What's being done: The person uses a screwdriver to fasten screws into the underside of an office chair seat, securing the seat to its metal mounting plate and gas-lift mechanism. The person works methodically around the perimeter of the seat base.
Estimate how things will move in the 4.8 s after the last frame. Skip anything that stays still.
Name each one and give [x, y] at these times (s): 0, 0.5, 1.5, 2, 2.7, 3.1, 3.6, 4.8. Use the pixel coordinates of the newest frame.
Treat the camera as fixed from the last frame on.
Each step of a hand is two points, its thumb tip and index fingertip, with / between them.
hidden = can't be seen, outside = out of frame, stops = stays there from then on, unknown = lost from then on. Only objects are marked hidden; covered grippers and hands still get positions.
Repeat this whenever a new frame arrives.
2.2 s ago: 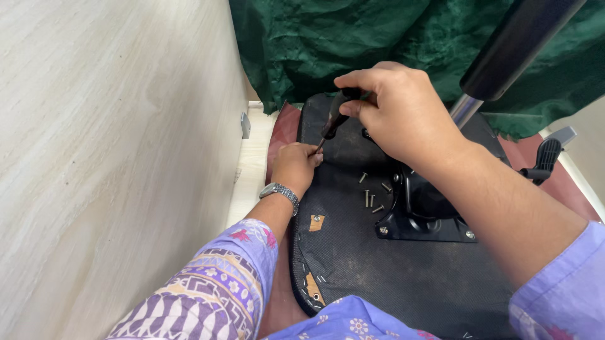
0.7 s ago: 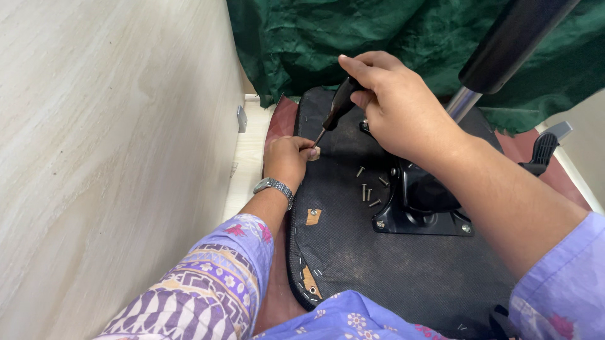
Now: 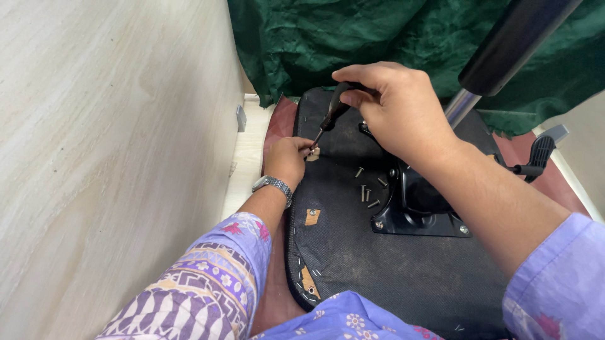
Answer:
right hand: [344, 96]/[337, 71] [347, 104]/[329, 56] [343, 101]/[340, 66] [335, 104]/[336, 76] [332, 101]/[330, 68] [329, 98]/[348, 74] [334, 104]/[329, 85] [326, 112]/[345, 87]

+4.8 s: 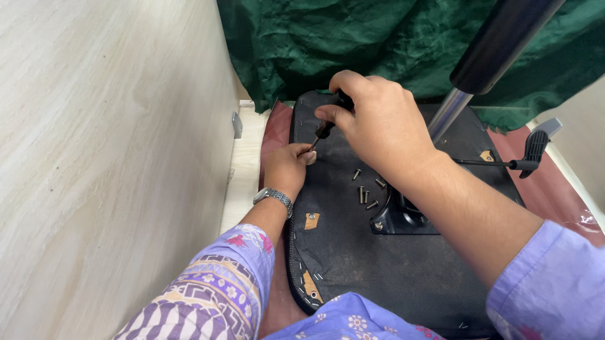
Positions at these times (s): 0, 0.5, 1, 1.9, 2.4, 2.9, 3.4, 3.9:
black-handled screwdriver: [327, 125] [327, 128] [324, 124] [329, 117] [335, 116] [323, 127] [315, 129] [328, 110]
left hand: [314, 153]/[313, 149] [316, 155]/[312, 146] [313, 151]/[315, 148] [316, 151]/[318, 148] [317, 151]/[317, 146] [316, 153]/[317, 148] [315, 152]/[317, 147] [299, 155]/[307, 138]
right hand: [322, 116]/[340, 91] [335, 112]/[328, 102] [322, 112]/[324, 84] [320, 100]/[360, 98] [332, 92]/[352, 83] [322, 96]/[344, 97] [309, 94]/[329, 96] [318, 80]/[349, 79]

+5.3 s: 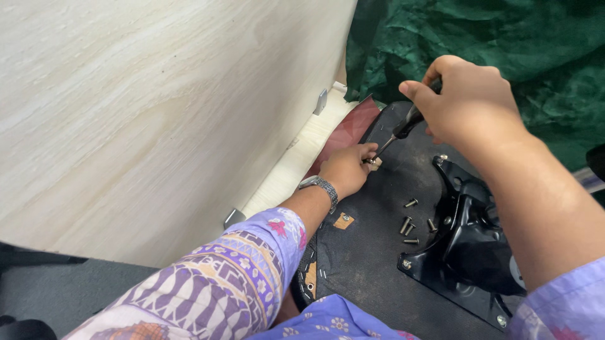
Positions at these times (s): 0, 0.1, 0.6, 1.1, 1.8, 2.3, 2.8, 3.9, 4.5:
black-handled screwdriver: [407, 124] [405, 122] [401, 126] [402, 124] [415, 134] [414, 141] [414, 142] [414, 139] [411, 136]
left hand: [370, 163]/[379, 141] [374, 165]/[378, 151] [374, 162]/[379, 155] [375, 161]/[380, 156] [378, 165]/[382, 157] [377, 167]/[385, 162] [371, 172]/[374, 164] [375, 171]/[374, 163] [374, 169]/[378, 166]
right hand: [406, 92]/[431, 95] [405, 88]/[436, 87] [392, 112]/[424, 92] [407, 112]/[423, 82] [417, 118]/[444, 96] [427, 134]/[434, 99] [412, 130]/[443, 93] [426, 129]/[449, 81] [425, 128]/[449, 72]

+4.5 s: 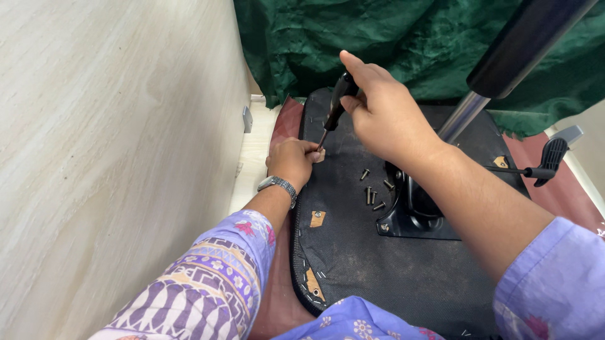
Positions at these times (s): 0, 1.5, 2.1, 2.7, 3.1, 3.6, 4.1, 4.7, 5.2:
black-handled screwdriver: [336, 111] [323, 116] [324, 113] [326, 111] [336, 110] [328, 112] [332, 109] [339, 111] [338, 114]
right hand: [343, 100]/[341, 47] [310, 104]/[330, 77] [332, 98]/[319, 65] [326, 92]/[320, 64] [329, 88]/[349, 62] [336, 100]/[333, 68] [326, 96]/[339, 49] [341, 100]/[353, 62] [336, 99]/[345, 70]

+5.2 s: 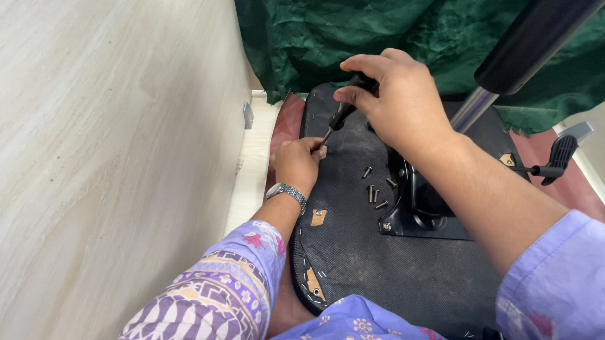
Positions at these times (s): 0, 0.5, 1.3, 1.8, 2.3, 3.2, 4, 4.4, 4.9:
right hand: [340, 97]/[350, 68] [327, 106]/[326, 71] [322, 92]/[339, 76] [337, 99]/[328, 80] [346, 110]/[323, 68] [352, 95]/[345, 67] [336, 102]/[346, 78] [343, 104]/[350, 76] [353, 103]/[336, 63]

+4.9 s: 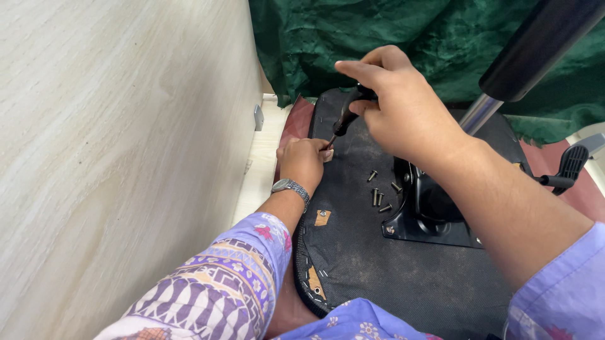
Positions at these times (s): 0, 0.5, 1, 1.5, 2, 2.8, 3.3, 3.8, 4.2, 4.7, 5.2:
right hand: [358, 106]/[342, 67] [353, 108]/[345, 85] [349, 97]/[368, 80] [357, 95]/[363, 79] [348, 98]/[358, 74] [349, 102]/[355, 75] [353, 106]/[358, 80] [357, 105]/[348, 77] [354, 96]/[367, 75] [349, 109]/[362, 84] [347, 103]/[362, 81]

